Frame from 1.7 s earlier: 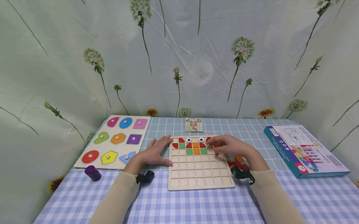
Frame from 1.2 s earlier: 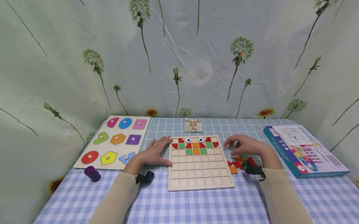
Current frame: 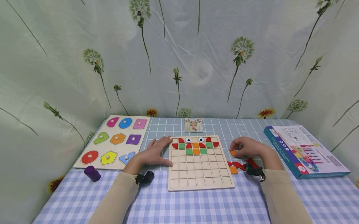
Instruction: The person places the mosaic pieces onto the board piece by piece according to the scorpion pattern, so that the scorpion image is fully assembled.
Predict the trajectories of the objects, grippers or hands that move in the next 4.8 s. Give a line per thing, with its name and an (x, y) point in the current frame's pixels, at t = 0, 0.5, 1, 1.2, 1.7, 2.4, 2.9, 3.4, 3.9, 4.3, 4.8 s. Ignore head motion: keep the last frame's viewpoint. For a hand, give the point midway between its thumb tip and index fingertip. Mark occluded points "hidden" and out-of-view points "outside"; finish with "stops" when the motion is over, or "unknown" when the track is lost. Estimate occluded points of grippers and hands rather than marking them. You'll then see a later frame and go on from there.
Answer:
orange square tile: (233, 153) (230, 147) (223, 145) (219, 146) (209, 151) (200, 155) (198, 156) stops
right hand: (232, 155) (228, 147) (219, 144) (216, 147) (206, 152) (198, 155) (196, 156) (194, 158) (197, 160) (205, 157) (219, 157)

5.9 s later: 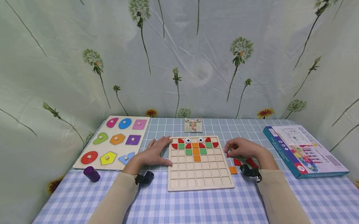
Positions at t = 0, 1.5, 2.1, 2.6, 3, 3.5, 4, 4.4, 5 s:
red quarter-circle tile: (237, 162) (234, 155) (234, 151) (229, 147) (222, 148) (212, 153) (205, 157) stops
right hand: (226, 155) (231, 156) (231, 153) (227, 149) (219, 149) (211, 153) (205, 157) stops

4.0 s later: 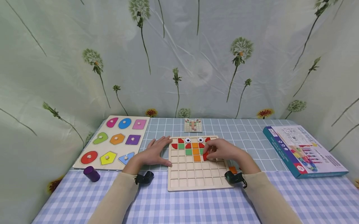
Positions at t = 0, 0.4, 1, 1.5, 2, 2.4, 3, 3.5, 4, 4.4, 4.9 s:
red quarter-circle tile: (250, 162) (250, 162) (250, 162) (250, 162) (250, 162) (250, 162) (242, 156) (237, 153) (234, 150) (227, 146) (215, 145)
right hand: (205, 157) (203, 158) (203, 158) (213, 149) (230, 152) (243, 159) (240, 156) (234, 152) (232, 152) (224, 147) (212, 145)

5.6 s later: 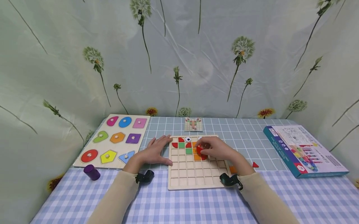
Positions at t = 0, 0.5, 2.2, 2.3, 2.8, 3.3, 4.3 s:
red quarter-circle tile: (200, 151) (192, 155) (190, 158) stops
right hand: (196, 151) (189, 154) (188, 158) (188, 158) (188, 159) (192, 156) (222, 147)

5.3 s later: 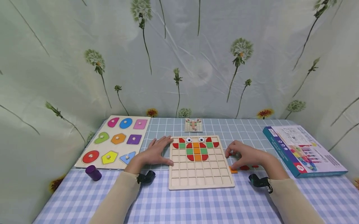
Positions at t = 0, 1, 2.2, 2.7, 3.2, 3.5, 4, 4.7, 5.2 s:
orange square tile: (234, 170) (227, 153) (199, 162) stops
right hand: (227, 164) (224, 153) (198, 162) (196, 165) (195, 164) (199, 159) (215, 153) (227, 154) (227, 154)

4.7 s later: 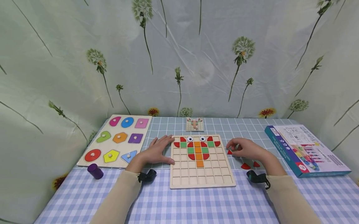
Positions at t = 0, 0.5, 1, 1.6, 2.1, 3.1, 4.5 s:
small red triangle tile: (229, 152) (230, 152) (227, 150) (216, 155) (210, 160) (207, 164) (207, 165)
right hand: (228, 153) (229, 153) (224, 152) (213, 157) (209, 161) (204, 165) (205, 166)

